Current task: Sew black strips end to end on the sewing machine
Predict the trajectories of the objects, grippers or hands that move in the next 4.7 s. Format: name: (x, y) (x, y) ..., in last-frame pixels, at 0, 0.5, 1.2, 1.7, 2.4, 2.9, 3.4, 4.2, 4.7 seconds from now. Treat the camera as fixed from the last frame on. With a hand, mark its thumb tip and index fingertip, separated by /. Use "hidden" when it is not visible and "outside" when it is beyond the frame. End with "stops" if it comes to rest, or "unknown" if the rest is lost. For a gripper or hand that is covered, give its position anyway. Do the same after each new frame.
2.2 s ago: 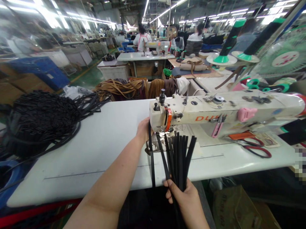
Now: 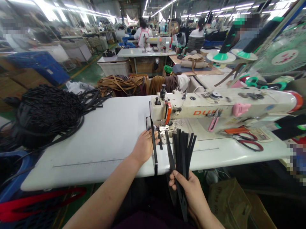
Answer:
bundle of short black strips: (182, 165) (181, 164) (180, 163) (176, 161) (176, 159) (176, 160) (178, 164) (182, 166) (181, 167)
left hand: (158, 139)/(161, 134) (158, 139)/(160, 134) (157, 137)/(160, 133) (156, 122)/(156, 119) (155, 120)/(155, 120) (154, 121)/(155, 121) (158, 141)/(160, 134) stops
right hand: (172, 168)/(174, 169) (171, 169)/(173, 170) (170, 170)/(172, 170) (167, 165)/(168, 167) (165, 162)/(167, 165) (165, 162)/(168, 166) (171, 164)/(170, 168) (172, 172)/(174, 173) (173, 174)/(173, 173)

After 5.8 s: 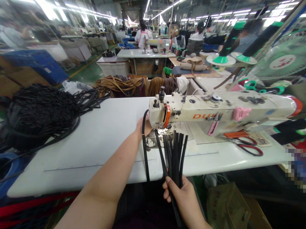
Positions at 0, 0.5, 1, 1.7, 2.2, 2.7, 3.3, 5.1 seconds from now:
right hand: (165, 173)/(166, 173) (164, 171)/(166, 175) (164, 170)/(165, 171) (171, 177)/(167, 182) (169, 179)/(168, 181) (170, 178)/(171, 180) (166, 175)/(168, 175) (163, 166)/(166, 171)

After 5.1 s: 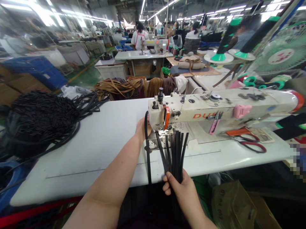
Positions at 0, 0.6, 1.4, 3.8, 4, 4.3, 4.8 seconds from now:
bundle of short black strips: (176, 165) (176, 171) (177, 176) (175, 166) (176, 166) (176, 167) (180, 171)
left hand: (155, 121)/(155, 118) (157, 144)/(160, 139) (157, 142)/(160, 139) (155, 124)/(156, 121) unknown
right hand: (165, 168)/(169, 173) (170, 175)/(170, 179) (171, 182)/(171, 185) (166, 170)/(168, 170) (166, 170)/(169, 170) (169, 171)/(170, 173) (175, 175)/(172, 176)

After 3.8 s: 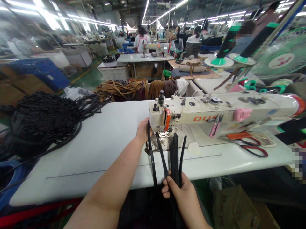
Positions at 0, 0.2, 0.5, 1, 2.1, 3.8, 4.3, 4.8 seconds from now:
bundle of short black strips: (175, 169) (176, 169) (176, 170) (180, 174) (180, 174) (174, 175) (174, 173) (175, 172)
right hand: (166, 173)/(168, 173) (166, 172)/(169, 172) (169, 173)/(170, 176) (175, 178)/(172, 179) (174, 178)/(174, 184) (166, 179)/(167, 181) (166, 176)/(167, 180) (167, 175)/(168, 178)

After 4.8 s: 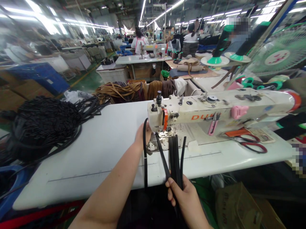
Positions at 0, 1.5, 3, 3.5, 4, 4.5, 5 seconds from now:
bundle of short black strips: (175, 170) (179, 176) (175, 171) (173, 167) (173, 166) (175, 169) (178, 174)
right hand: (167, 174)/(169, 177) (172, 181)/(173, 181) (166, 174)/(167, 172) (165, 170)/(167, 169) (166, 168)/(168, 171) (168, 171)/(168, 170) (175, 175)/(171, 176)

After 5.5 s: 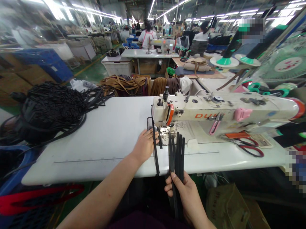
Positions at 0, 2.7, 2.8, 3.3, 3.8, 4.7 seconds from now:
bundle of short black strips: (177, 168) (173, 163) (173, 164) (174, 166) (176, 169) (176, 170)
right hand: (170, 171)/(170, 174) (165, 165)/(165, 172) (165, 165)/(165, 171) (170, 167)/(166, 171) (171, 169)/(169, 174) (170, 171)/(169, 171)

